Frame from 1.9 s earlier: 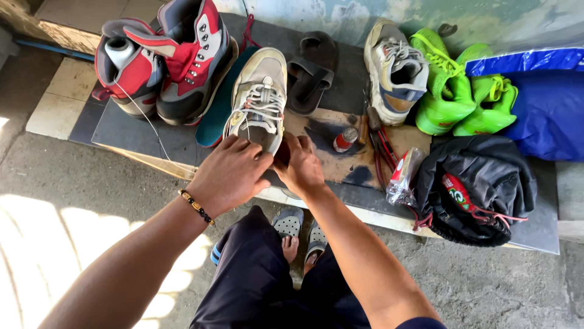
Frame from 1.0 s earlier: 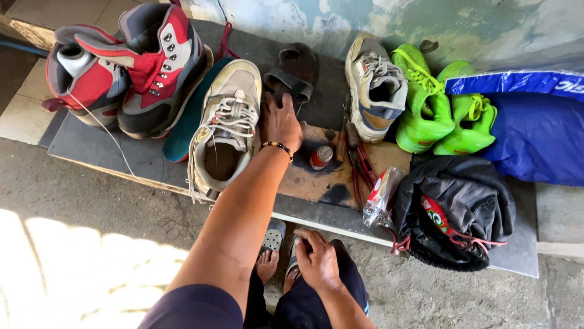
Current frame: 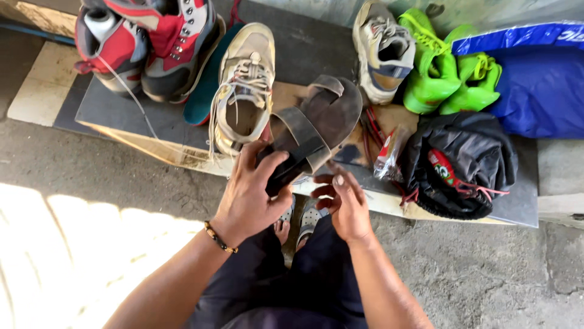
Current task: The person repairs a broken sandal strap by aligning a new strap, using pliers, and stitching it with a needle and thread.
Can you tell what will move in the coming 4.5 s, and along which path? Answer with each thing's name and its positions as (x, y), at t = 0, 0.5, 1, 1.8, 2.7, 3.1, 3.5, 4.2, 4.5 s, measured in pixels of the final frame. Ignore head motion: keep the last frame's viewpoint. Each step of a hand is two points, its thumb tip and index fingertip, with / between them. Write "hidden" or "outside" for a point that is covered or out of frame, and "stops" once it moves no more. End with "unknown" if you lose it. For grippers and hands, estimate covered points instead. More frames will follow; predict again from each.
dark brown leather sandal: (310, 133) (301, 220) (293, 217) (280, 204) (275, 199) (274, 199) (280, 185) (280, 189) (279, 192)
black strap strip: (299, 156) (288, 235) (279, 233) (274, 190) (270, 196) (268, 190) (288, 205) (302, 201) (301, 193)
left hand: (285, 187)/(288, 154) (263, 261)/(271, 229) (267, 245)/(264, 238) (263, 197)/(262, 195) (262, 206)/(259, 204) (263, 198)/(257, 195) (285, 195)/(287, 199) (276, 185)/(291, 184) (269, 187)/(274, 158)
right hand: (337, 180)/(329, 163) (331, 216)/(332, 207) (322, 207)/(323, 201) (307, 179)/(307, 184) (302, 193)/(297, 191) (309, 204)/(306, 199) (303, 192)/(296, 185) (348, 187)/(302, 192) (300, 212)/(298, 197)

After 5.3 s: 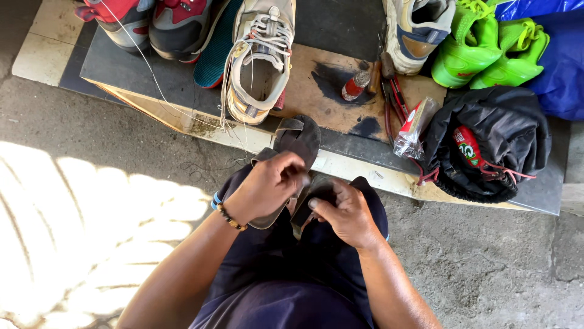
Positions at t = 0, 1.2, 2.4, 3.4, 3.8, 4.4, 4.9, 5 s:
dark brown leather sandal: (287, 160) (309, 207) (289, 193) (292, 206) stops
black strap strip: (315, 194) (383, 195) (347, 138) (325, 150) (324, 152) (330, 159) (325, 155) (326, 156)
left hand: (303, 174)/(303, 167) (336, 158)/(337, 159) (298, 158)/(300, 147) (314, 170)/(318, 160) (312, 166)/(316, 157) (310, 164)/(311, 154) (313, 169)/(318, 160) (313, 170)/(316, 163)
right hand: (309, 202)/(310, 193) (379, 219)/(385, 193) (341, 141)/(341, 139) (327, 141)/(325, 134) (323, 146)/(324, 139) (326, 155)/(326, 147) (323, 150)/(324, 144) (324, 150)/(324, 143)

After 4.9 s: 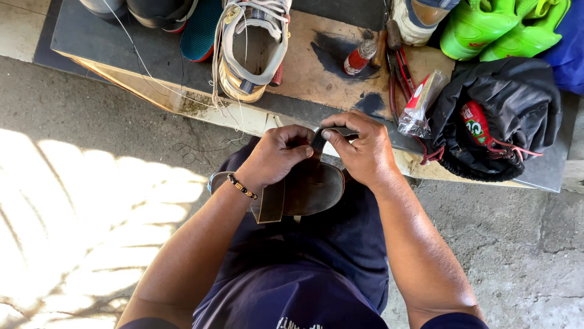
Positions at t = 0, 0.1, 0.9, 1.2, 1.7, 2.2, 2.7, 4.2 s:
dark brown leather sandal: (289, 189) (290, 191) (289, 192) (286, 192) (285, 193) (284, 193) (281, 190) (273, 195)
black strap strip: (327, 134) (327, 135) (329, 137) (334, 154) (336, 140) (334, 141) (328, 132) (321, 200)
left hand: (314, 149)/(318, 140) (313, 150)/(317, 143) (313, 154)/(316, 145) (312, 147)/(313, 145) (317, 149)/(317, 147) (321, 151)/(321, 149) (312, 138)/(309, 142) (304, 166)/(307, 162)
right hand: (325, 129)/(326, 122) (325, 128)/(325, 121) (325, 129)/(326, 123) (327, 143)/(327, 136) (324, 143)/(331, 130) (331, 141)/(333, 131) (312, 171)/(312, 157) (312, 176)/(306, 163)

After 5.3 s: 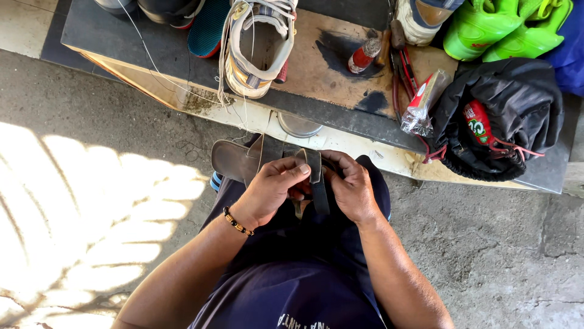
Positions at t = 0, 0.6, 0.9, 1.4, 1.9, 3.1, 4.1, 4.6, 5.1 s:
dark brown leather sandal: (274, 163) (274, 154) (274, 176) (255, 178) (246, 175) (245, 175) (243, 176) (244, 176) (250, 169)
black strap strip: (319, 194) (313, 188) (337, 169) (314, 196) (297, 188) (299, 188) (296, 188) (296, 193) (295, 195)
left hand: (309, 168)/(311, 176) (319, 171)/(313, 167) (325, 171)/(327, 158) (307, 173)/(298, 177) (294, 179)/(290, 183) (289, 197)/(293, 181) (287, 183)/(289, 180) (291, 184)/(289, 183) (293, 178)/(287, 191)
right hand: (321, 165)/(319, 152) (318, 154)/(317, 145) (317, 163)/(314, 155) (303, 177)/(302, 161) (302, 182)/(302, 165) (292, 187)/(297, 171) (303, 178)/(300, 162) (296, 183)/(297, 187) (310, 184)/(316, 160)

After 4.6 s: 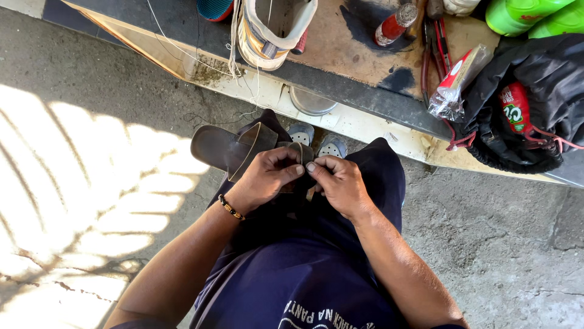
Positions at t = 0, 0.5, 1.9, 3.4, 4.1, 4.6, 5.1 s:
dark brown leather sandal: (254, 154) (262, 147) (313, 159) (303, 138) (289, 116) (288, 126) (296, 134)
black strap strip: (308, 174) (308, 177) (343, 157) (345, 70) (361, 64) stops
red-handled pliers: (434, 42) (434, 42) (434, 42) (484, 66) (365, 112) stops
left hand: (303, 164)/(300, 163) (306, 159)/(299, 172) (323, 121)/(314, 133) (331, 107)/(323, 103) (332, 105)/(327, 97) (332, 109)/(347, 74) (337, 113)/(349, 76)
right hand: (309, 164)/(309, 168) (324, 166)/(331, 140) (354, 121)/(349, 130) (495, 91)/(466, 80) (375, 124)/(372, 114) (377, 126)/(373, 111) (374, 122)/(372, 114)

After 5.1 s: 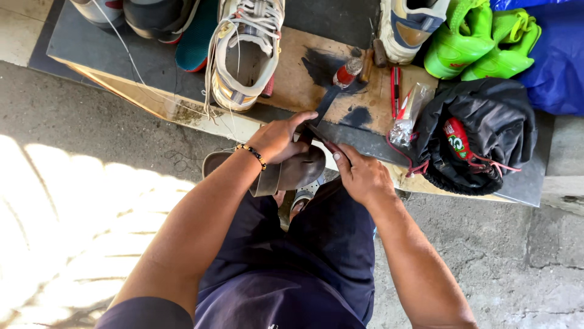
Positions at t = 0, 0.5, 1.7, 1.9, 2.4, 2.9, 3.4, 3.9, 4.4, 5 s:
dark brown leather sandal: (269, 169) (271, 171) (261, 158) (261, 159) (257, 162) stops
black strap strip: (325, 104) (323, 107) (327, 110) (326, 110) (325, 111) (324, 113) (323, 111) (323, 116) stops
left hand: (305, 149)/(314, 116) (303, 143)/(304, 114) (294, 194)/(305, 133) (294, 193)/(305, 134) (293, 198)/(303, 133) stops
right hand: (339, 155)/(338, 148) (340, 157)/(338, 148) (337, 148)/(335, 134) (335, 153)/(333, 143) (334, 154)/(330, 148) (339, 154)/(339, 145) (339, 152)/(336, 145) (337, 152)/(336, 144) (340, 155)/(341, 145) (334, 155)/(333, 146)

